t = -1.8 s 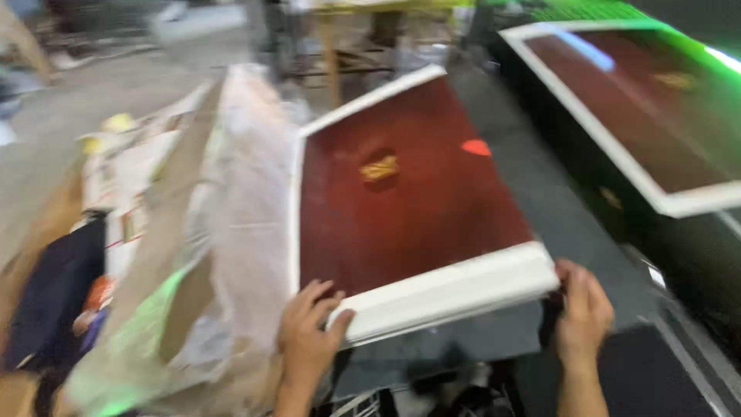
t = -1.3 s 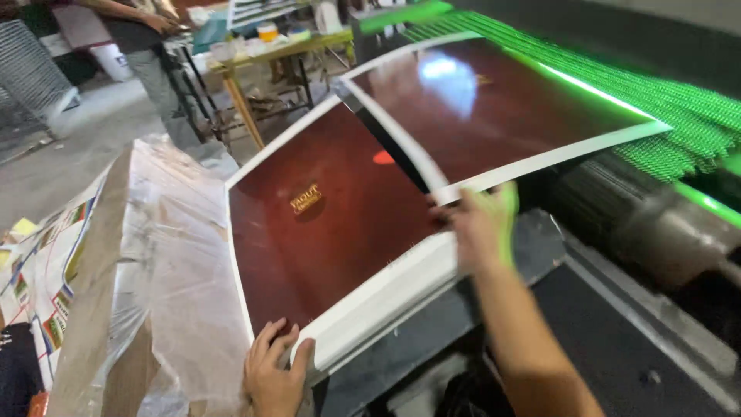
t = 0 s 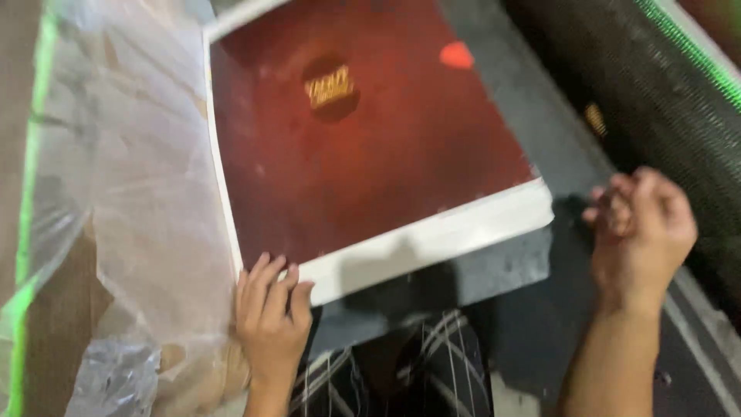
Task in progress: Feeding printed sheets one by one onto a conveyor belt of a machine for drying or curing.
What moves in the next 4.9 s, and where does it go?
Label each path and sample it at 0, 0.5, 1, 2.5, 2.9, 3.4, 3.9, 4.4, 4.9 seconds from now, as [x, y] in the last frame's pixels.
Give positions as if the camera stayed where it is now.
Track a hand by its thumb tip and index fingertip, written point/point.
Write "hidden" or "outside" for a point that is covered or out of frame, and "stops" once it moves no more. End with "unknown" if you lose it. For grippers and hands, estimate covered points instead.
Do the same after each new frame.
dark red printed sheet: [720, 23] [720, 23] outside [371, 137] [371, 137] [371, 137] hidden hidden hidden
dark red printed sheet: hidden hidden hidden outside outside [630, 5] [360, 135] [344, 125] [344, 125]
left hand: [303, 283]/[294, 277] [290, 284]/[281, 283] [292, 298]/[276, 287] [303, 301]/[290, 288] [300, 288]/[286, 277] [306, 282]/[292, 271] [317, 336]/[295, 308] [303, 301]/[292, 286] [302, 300]/[288, 286]
right hand: [644, 183]/[636, 179] [649, 123]/[629, 112] [656, 117]/[632, 100] [450, 277]/[458, 280] [580, 234]/[582, 219] [557, 160]/[556, 154] [314, 323]/[318, 327] [599, 270]/[590, 265] [694, 133]/[655, 128]

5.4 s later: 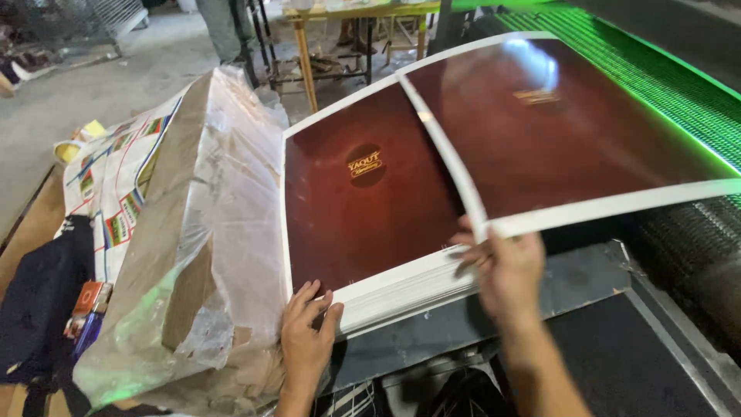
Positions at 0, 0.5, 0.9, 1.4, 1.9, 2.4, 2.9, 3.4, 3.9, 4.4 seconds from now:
dark red printed sheet: [550, 122] [417, 177] [379, 188] [379, 188] [379, 188] [379, 188] hidden hidden hidden hidden
dark red printed sheet: hidden [671, 72] [671, 72] [671, 72] [671, 72] [534, 131] [390, 190] stops
dark red printed sheet: hidden hidden hidden hidden hidden hidden [658, 81] [658, 81] [658, 81] [620, 105]
left hand: [338, 306]/[330, 297] [348, 324]/[328, 290] [339, 310]/[332, 293] [337, 303]/[328, 290] [336, 305]/[329, 292] [338, 309]/[330, 296] [333, 318]/[321, 293] [327, 310]/[319, 299] stops
right hand: [494, 226]/[496, 214] [361, 330]/[359, 331] [437, 331]/[436, 329] [459, 319]/[457, 318] [620, 203]/[593, 199] [483, 234]/[503, 216] [356, 340]/[356, 332] [525, 306]/[523, 303] [556, 240]/[557, 236] [600, 182]/[596, 176]

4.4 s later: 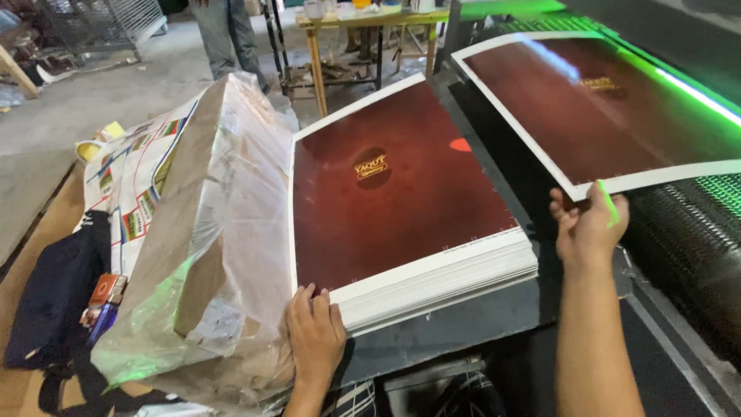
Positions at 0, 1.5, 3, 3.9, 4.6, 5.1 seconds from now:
dark red printed sheet: [608, 102] [392, 185] hidden hidden hidden hidden
dark red printed sheet: hidden [597, 86] [394, 196] [390, 187] stops
dark red printed sheet: hidden hidden hidden [491, 80] [491, 80] [496, 124]
left hand: [333, 303]/[324, 292] [343, 304]/[332, 291] [339, 319]/[322, 297] [340, 309]/[332, 304] stops
right hand: [598, 179]/[594, 174] [391, 349]/[390, 338] [362, 343]/[362, 345] [451, 336]/[450, 331] [603, 244]/[610, 229] [566, 201]/[557, 209]

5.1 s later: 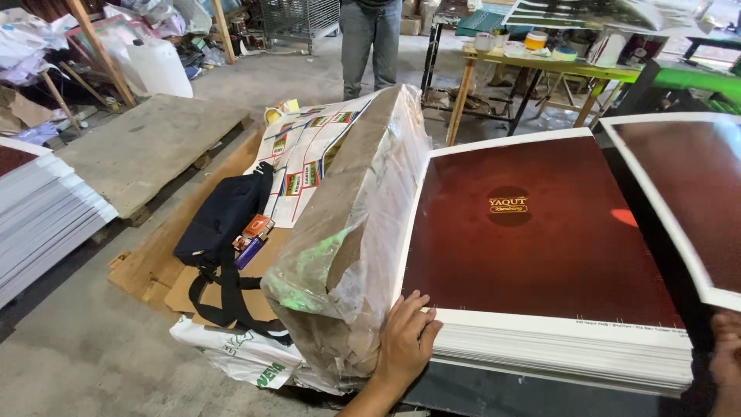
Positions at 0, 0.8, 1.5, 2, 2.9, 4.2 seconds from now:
dark red printed sheet: [695, 203] [531, 227] [526, 230] [526, 230] [526, 230] hidden
dark red printed sheet: hidden hidden hidden [724, 134] outside [532, 227]
left hand: [439, 322]/[431, 314] [432, 323]/[432, 304] [435, 318]/[429, 305] [435, 319]/[429, 311] [441, 314]/[435, 303] [446, 316]/[439, 299]
right hand: [730, 317]/[713, 322] [464, 372]/[462, 365] unknown

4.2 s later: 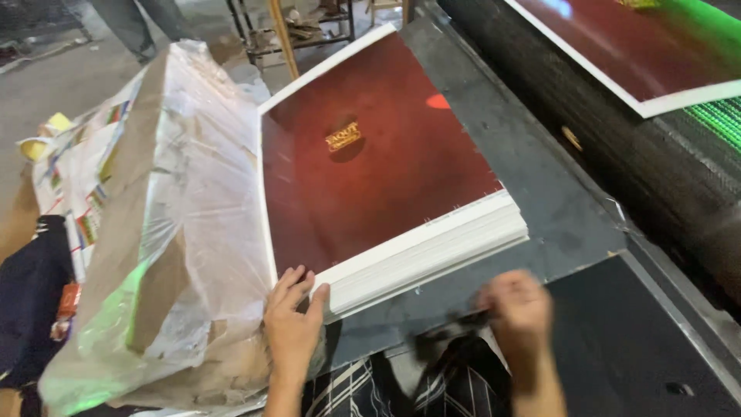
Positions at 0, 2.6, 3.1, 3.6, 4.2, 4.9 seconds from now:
dark red printed sheet: hidden hidden [392, 80] [380, 129] [370, 165] [369, 160]
left hand: [322, 288]/[310, 274] [314, 301]/[308, 292] [315, 298]/[308, 290] [311, 301]/[304, 290] [337, 320]/[315, 295] [319, 298]/[310, 289]

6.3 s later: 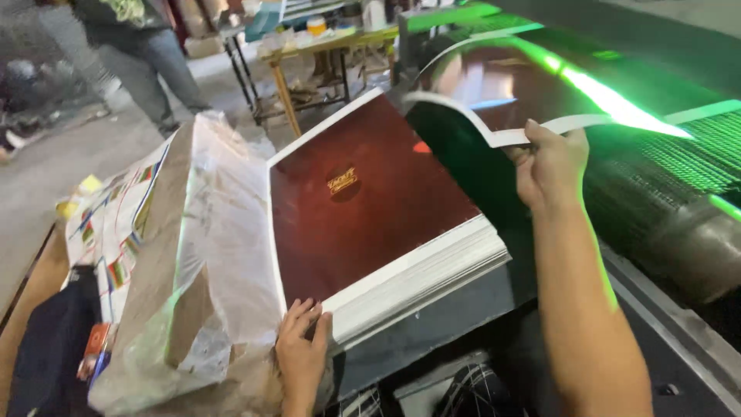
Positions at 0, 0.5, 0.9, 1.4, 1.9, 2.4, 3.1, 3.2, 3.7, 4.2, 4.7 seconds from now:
dark red printed sheet: [527, 87] [374, 213] [297, 221] [308, 206] [308, 206] hidden hidden hidden hidden hidden hidden
dark red printed sheet: [637, 64] [637, 64] [637, 64] [508, 113] [483, 145] [360, 199] [362, 199] [362, 199] hidden hidden hidden
dark red printed sheet: hidden hidden hidden hidden [492, 50] [492, 50] [537, 98] [520, 92] [360, 204] [355, 199] [355, 199]
left hand: [326, 313]/[318, 306] [307, 326]/[290, 304] [324, 328]/[305, 310] [324, 314]/[315, 302] [322, 315]/[312, 302] [331, 329]/[314, 303] [329, 316]/[316, 303] [328, 316]/[316, 303] [325, 333]/[305, 311] [319, 313]/[311, 304] [321, 312]/[312, 304]
right hand: [517, 132]/[532, 129] [337, 318]/[345, 308] [390, 333]/[392, 326] [538, 199]/[547, 191] [455, 222]/[495, 202] [342, 330]/[348, 313] [546, 145]/[535, 144] [518, 142]/[518, 140] [337, 326]/[338, 346] [509, 270]/[507, 271] [550, 179]/[533, 183]

